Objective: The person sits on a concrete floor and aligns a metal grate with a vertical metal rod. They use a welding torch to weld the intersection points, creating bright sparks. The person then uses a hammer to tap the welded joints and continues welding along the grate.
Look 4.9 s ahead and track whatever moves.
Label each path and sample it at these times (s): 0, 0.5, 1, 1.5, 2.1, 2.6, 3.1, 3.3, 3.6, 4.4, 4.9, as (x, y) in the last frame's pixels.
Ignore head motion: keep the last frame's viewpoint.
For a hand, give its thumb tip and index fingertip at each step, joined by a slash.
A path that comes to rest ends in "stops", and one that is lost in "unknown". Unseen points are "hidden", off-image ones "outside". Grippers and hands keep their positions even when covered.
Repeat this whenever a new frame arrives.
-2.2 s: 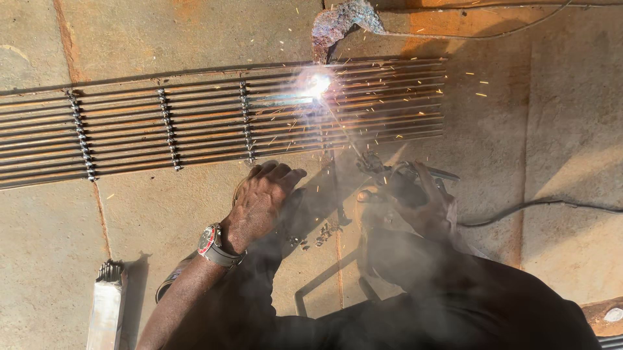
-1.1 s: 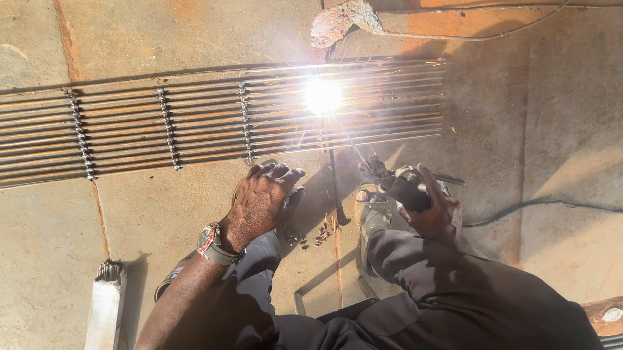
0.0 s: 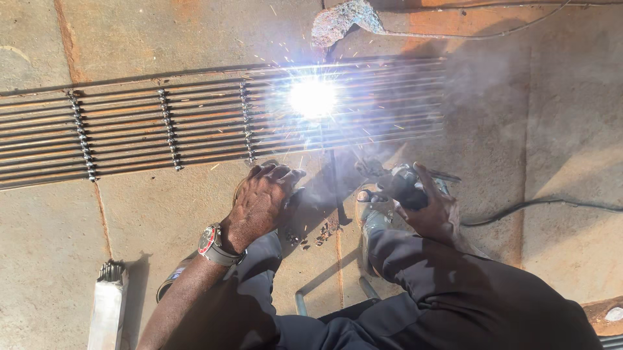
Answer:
right hand: (395, 207)/(418, 162) (402, 208)/(425, 167) (400, 210)/(422, 167) (401, 209)/(422, 165) (397, 201)/(386, 189) (395, 209)/(416, 165) (399, 209)/(422, 169) (401, 207)/(423, 167) (399, 208)/(420, 166) (400, 212)/(418, 166) (397, 210)/(414, 166)

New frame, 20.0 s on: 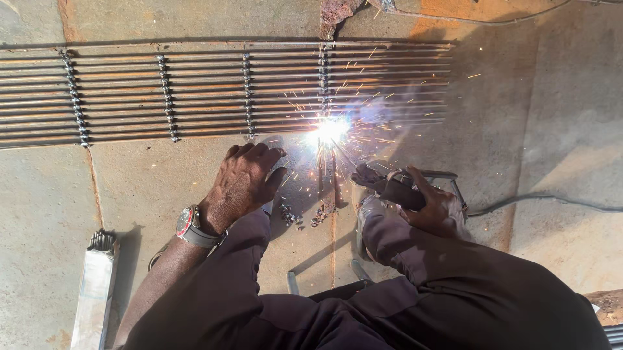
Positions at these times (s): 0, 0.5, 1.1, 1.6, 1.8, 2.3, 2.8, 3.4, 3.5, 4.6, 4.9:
welding torch (black electrode holder with rod): (397, 190) (394, 190) (568, 288) hidden hidden hidden hidden (468, 224) stops
long metal grate of parallel rods: (248, 95) (248, 95) (248, 95) (248, 95) (248, 95) (248, 95) (248, 95) (244, 96) (242, 97) (230, 105) (194, 104)
left hand: (283, 173)/(282, 154) (282, 172)/(281, 156) (246, 140)/(245, 123) (148, 106)/(135, 88) (120, 90)/(100, 69) (229, 89)/(227, 61) (343, 91)/(351, 45) (361, 107)/(377, 53) (361, 107)/(378, 53) (361, 105)/(377, 64) (329, 114)/(346, 62)
right hand: (399, 209)/(409, 163) (397, 208)/(409, 163) (530, 264)/(605, 261) (411, 268)/(439, 253) (396, 263)/(423, 248) (390, 244)/(421, 228) (385, 156)/(407, 107) (403, 150)/(396, 94) (406, 148)/(396, 95) (403, 155)/(395, 111) (379, 154)/(363, 108)

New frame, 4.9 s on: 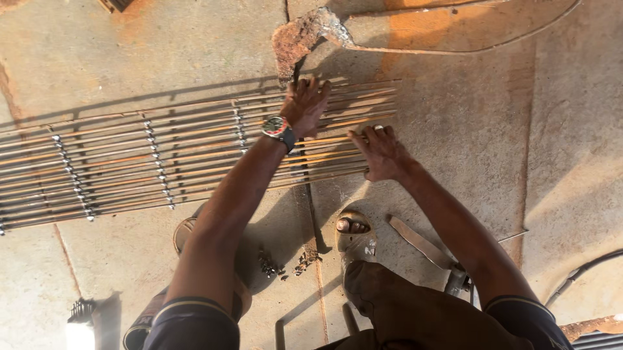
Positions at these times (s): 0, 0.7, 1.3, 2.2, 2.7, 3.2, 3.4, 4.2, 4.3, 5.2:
long metal grate of parallel rods: (158, 163) (134, 166) (136, 169) stops
handful of small metal pieces: (270, 266) (270, 266) (270, 266) (272, 261) (270, 261) (295, 207) (311, 176) (292, 110) (289, 112) (294, 191)
left hand: (315, 137)/(327, 82) (292, 144)/(301, 83) (127, 118)/(123, 79) (183, 265)/(170, 237) (200, 259)/(189, 234) (227, 228)/(220, 208) (246, 209)/(243, 192) (293, 134)/(292, 99) (295, 138)/(293, 104) (278, 163)/(277, 143)
right hand: (372, 176)/(349, 130) (341, 182)/(322, 130) (347, 176)/(343, 138) (288, 248)/(277, 233) (283, 244)/(276, 230) (295, 195)/(292, 191) (314, 160)/(312, 155) (301, 96)/(301, 89) (297, 95)/(296, 89) (302, 180)/(303, 183)

